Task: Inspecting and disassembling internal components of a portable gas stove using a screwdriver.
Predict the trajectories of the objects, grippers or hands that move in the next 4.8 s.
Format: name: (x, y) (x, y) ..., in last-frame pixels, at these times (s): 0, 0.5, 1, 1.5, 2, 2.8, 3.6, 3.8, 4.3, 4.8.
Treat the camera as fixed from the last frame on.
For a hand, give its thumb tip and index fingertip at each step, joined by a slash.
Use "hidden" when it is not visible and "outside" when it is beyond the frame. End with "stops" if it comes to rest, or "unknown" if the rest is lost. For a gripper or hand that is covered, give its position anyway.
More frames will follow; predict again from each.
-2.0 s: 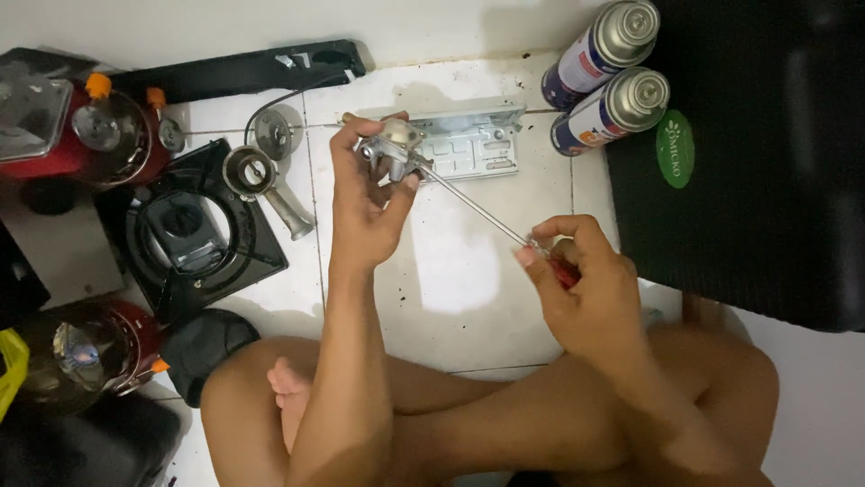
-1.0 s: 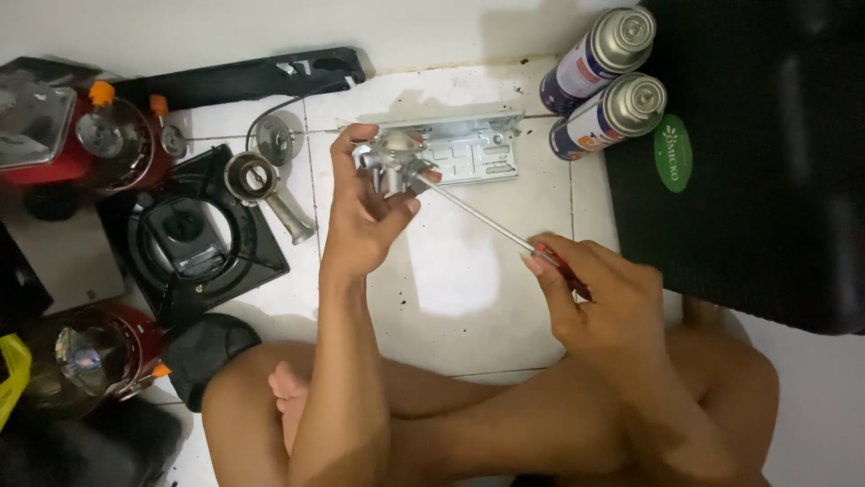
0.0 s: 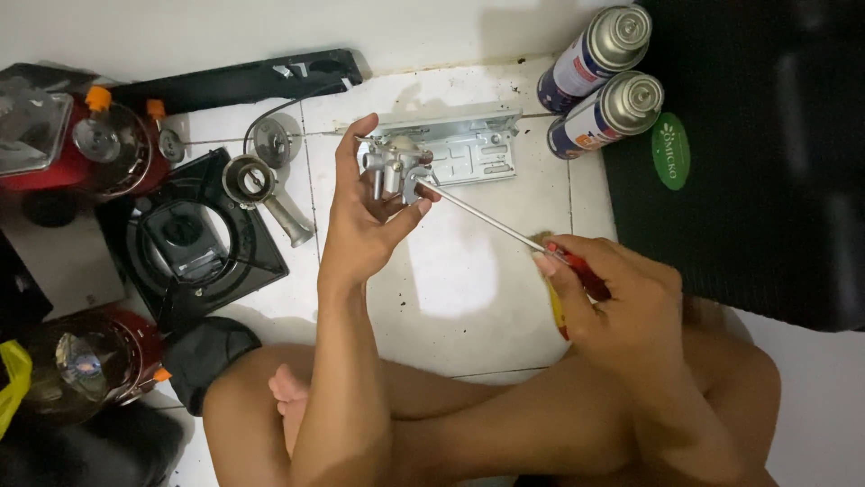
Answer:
silver gas valve regulator with brass stem: (397, 165) (399, 162) (395, 166) (395, 163) (400, 167) (400, 171) (382, 184) (381, 182) stops
red-handled screwdriver: (520, 237) (528, 235) (517, 233) (508, 234) (510, 239) (503, 241) (482, 262) (475, 261) (472, 265) (467, 257)
left hand: (422, 205)/(370, 119) (409, 185)/(379, 122) (411, 187)/(382, 136) (401, 185)/(377, 139) (404, 183)/(384, 146) (409, 182)/(393, 147) (355, 154)/(371, 152) (369, 163)/(372, 153) (381, 161)/(386, 153) (378, 151)/(383, 153)
right hand: (544, 263)/(545, 246) (554, 267)/(556, 244) (539, 259)/(542, 234) (532, 261)/(530, 236) (527, 260)/(526, 241) (521, 266)/(528, 245) (505, 290)/(514, 264) (499, 287)/(509, 277) (497, 289)/(505, 282) (497, 278)/(485, 297)

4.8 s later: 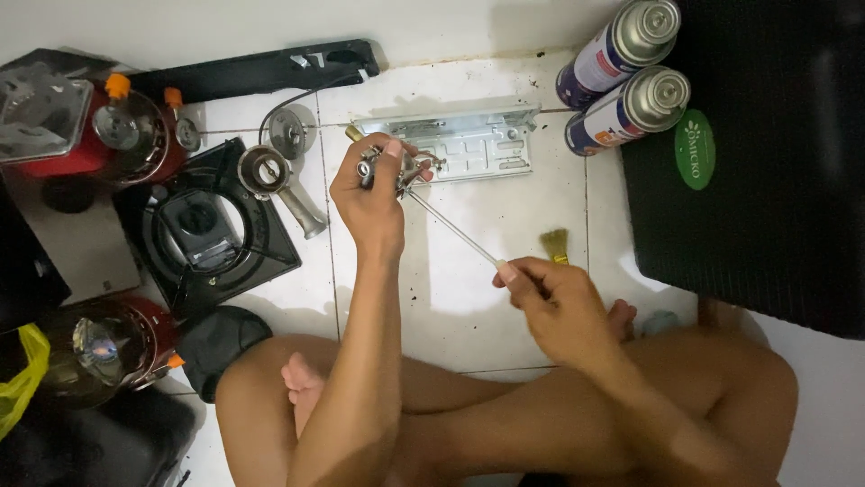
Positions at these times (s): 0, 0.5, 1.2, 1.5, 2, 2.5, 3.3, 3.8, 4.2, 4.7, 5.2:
red-handled screwdriver: (480, 250) (493, 207) (503, 238) (503, 242) (507, 240) (508, 244) (494, 252) (474, 261) (470, 266) (474, 256) (466, 261)
left hand: (393, 141)/(398, 143) (372, 146)/(386, 125) (364, 146)/(383, 131) (367, 144)/(388, 134) (376, 145)/(394, 135) (377, 145)/(393, 136) (407, 150)/(416, 153) (404, 154)/(409, 159) stops
right hand: (511, 272)/(498, 291) (513, 239)/(509, 243) (528, 264)/(517, 245) (526, 265)/(515, 247) (531, 265)/(521, 244) (535, 271)/(525, 245) (522, 282)/(515, 270) (502, 285)/(494, 296) (499, 288)/(478, 309) (498, 280)/(499, 291) (494, 282)/(484, 313)

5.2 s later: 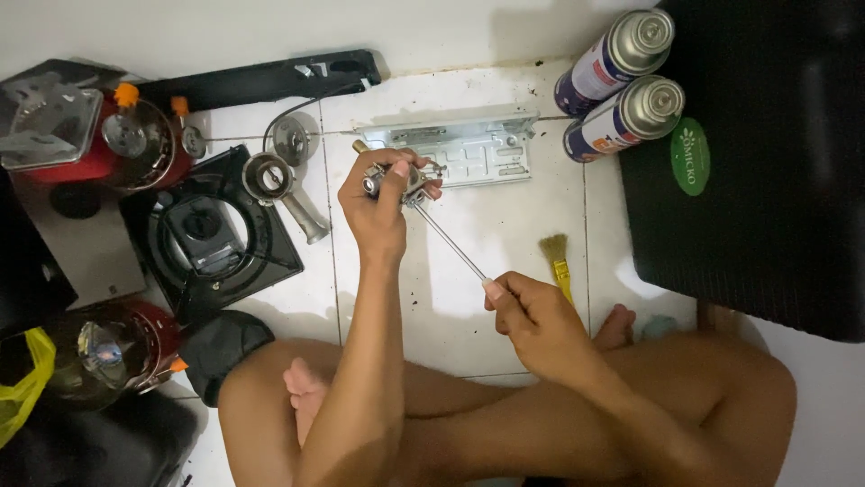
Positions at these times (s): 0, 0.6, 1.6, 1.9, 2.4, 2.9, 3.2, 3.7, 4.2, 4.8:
silver gas valve regulator with brass stem: (407, 184) (403, 181) (416, 171) (446, 182) (460, 210) (456, 205) (450, 206) (437, 259) (443, 283) (456, 265)
red-handled screwdriver: (470, 264) (468, 265) (471, 289) (472, 286) (478, 322) (478, 322) (478, 322) (464, 302) (583, 278) (540, 332)
left hand: (406, 157)/(410, 161) (401, 157)/(406, 159) (377, 144)/(410, 139) (419, 153)/(448, 150) (443, 180)/(463, 177) (433, 175)/(450, 171) (436, 186)/(435, 170) (409, 237)/(432, 225) (459, 297)/(415, 246) (480, 283)/(433, 227)
right hand: (498, 284)/(487, 315) (495, 286)/(473, 308) (495, 301)/(494, 299) (490, 296)/(483, 286) (486, 232)/(480, 241) (492, 226)/(492, 251) (500, 223)/(491, 232) (475, 296)/(481, 289) (555, 287)/(554, 289) (537, 321)/(522, 316)

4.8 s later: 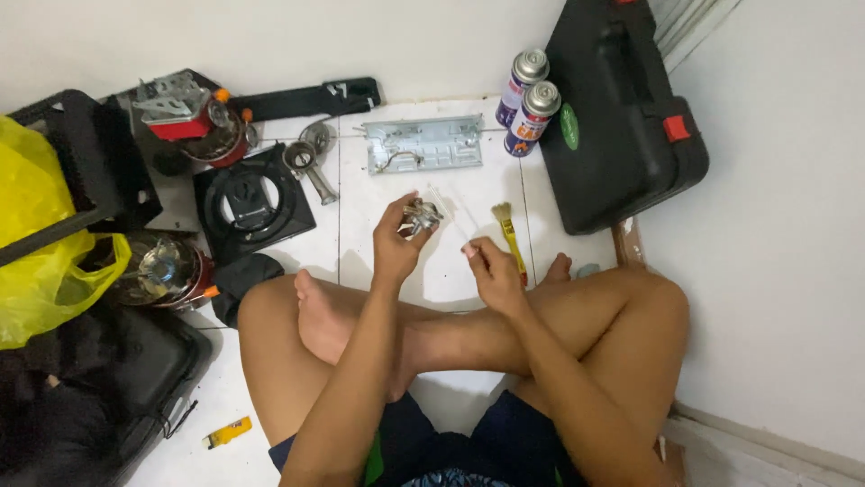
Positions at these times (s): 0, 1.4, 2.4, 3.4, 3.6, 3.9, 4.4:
silver gas valve regulator with brass stem: (420, 216) (406, 263) (361, 172) (357, 101) stops
red-handled screwdriver: (464, 237) (488, 254) (446, 257) (434, 252) stops
left hand: (435, 229)/(406, 191) (379, 258)/(384, 240) (345, 154)/(354, 165) (347, 96)/(343, 74) stops
right hand: (471, 250)/(464, 252) (498, 267)/(497, 261) (461, 273)/(459, 262) (440, 175)/(436, 163) (434, 173)/(431, 165) stops

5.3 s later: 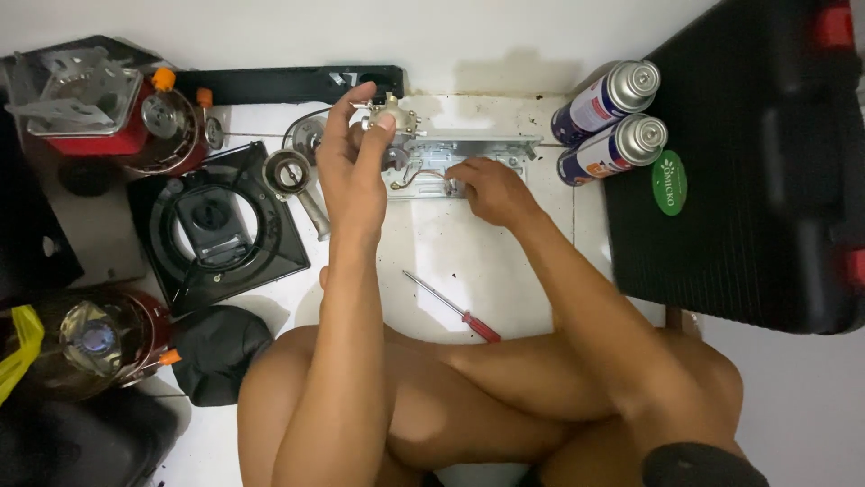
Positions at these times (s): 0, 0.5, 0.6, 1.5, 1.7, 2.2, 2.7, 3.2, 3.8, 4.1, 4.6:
silver gas valve regulator with brass stem: (388, 131) (390, 129) (390, 130) (392, 131) (393, 129) (400, 148) (431, 188) (448, 159) (454, 167) (478, 167) (481, 184)
bent copper tube: (424, 172) (421, 171) (420, 172) (425, 172) (427, 168) (474, 225) (477, 238) (495, 221) (481, 232) (492, 229) (483, 253)
left hand: (385, 126)/(374, 90) (386, 123)/(375, 88) (385, 124)/(375, 89) (387, 126)/(375, 88) (389, 126)/(377, 88) (385, 122)/(378, 120) (416, 156)/(427, 164) (444, 174)/(413, 119) (437, 175)/(429, 157) (449, 183)/(449, 158) (455, 178)/(452, 163)
right hand: (474, 189)/(449, 179) (449, 183)/(447, 179) (448, 183)/(450, 182) (455, 181)/(451, 183) (460, 182)/(446, 184) (477, 231)/(474, 226) (473, 239)/(472, 231) (493, 228)/(497, 222) (496, 234)/(491, 233) (523, 220)/(515, 220) (522, 221)/(514, 220)

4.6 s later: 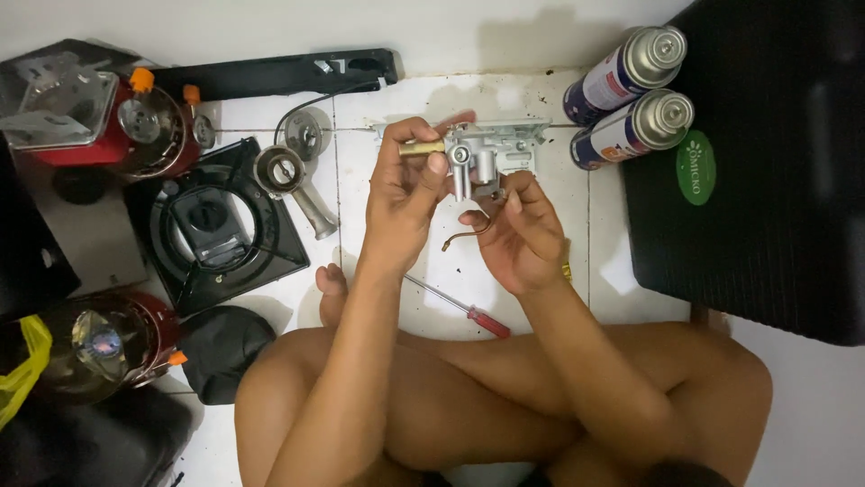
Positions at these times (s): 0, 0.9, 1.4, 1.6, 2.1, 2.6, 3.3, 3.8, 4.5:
silver gas valve regulator with brass stem: (468, 160) (438, 158) (470, 170) (470, 171) (476, 169) (476, 173) (473, 175) (476, 184) (480, 183)
bent copper tube: (476, 231) (501, 187) (505, 193) (513, 192) (515, 197) (520, 199) (524, 206) (529, 215) (520, 201)
left hand: (438, 154)/(435, 137) (421, 155)/(437, 127) (451, 179)/(472, 135) (450, 185)/(478, 133) (457, 190)/(484, 136) (455, 198)/(484, 138) (451, 202)/(488, 150) (452, 210)/(492, 160) (470, 217)/(500, 151)
right hand: (517, 198)/(508, 196) (487, 184)/(488, 182) (479, 201)/(478, 197) (482, 205)/(480, 203) (487, 204)/(484, 197) (487, 196)/(479, 193) (496, 205)/(477, 202) (496, 214)/(476, 211) (493, 203)/(485, 200)

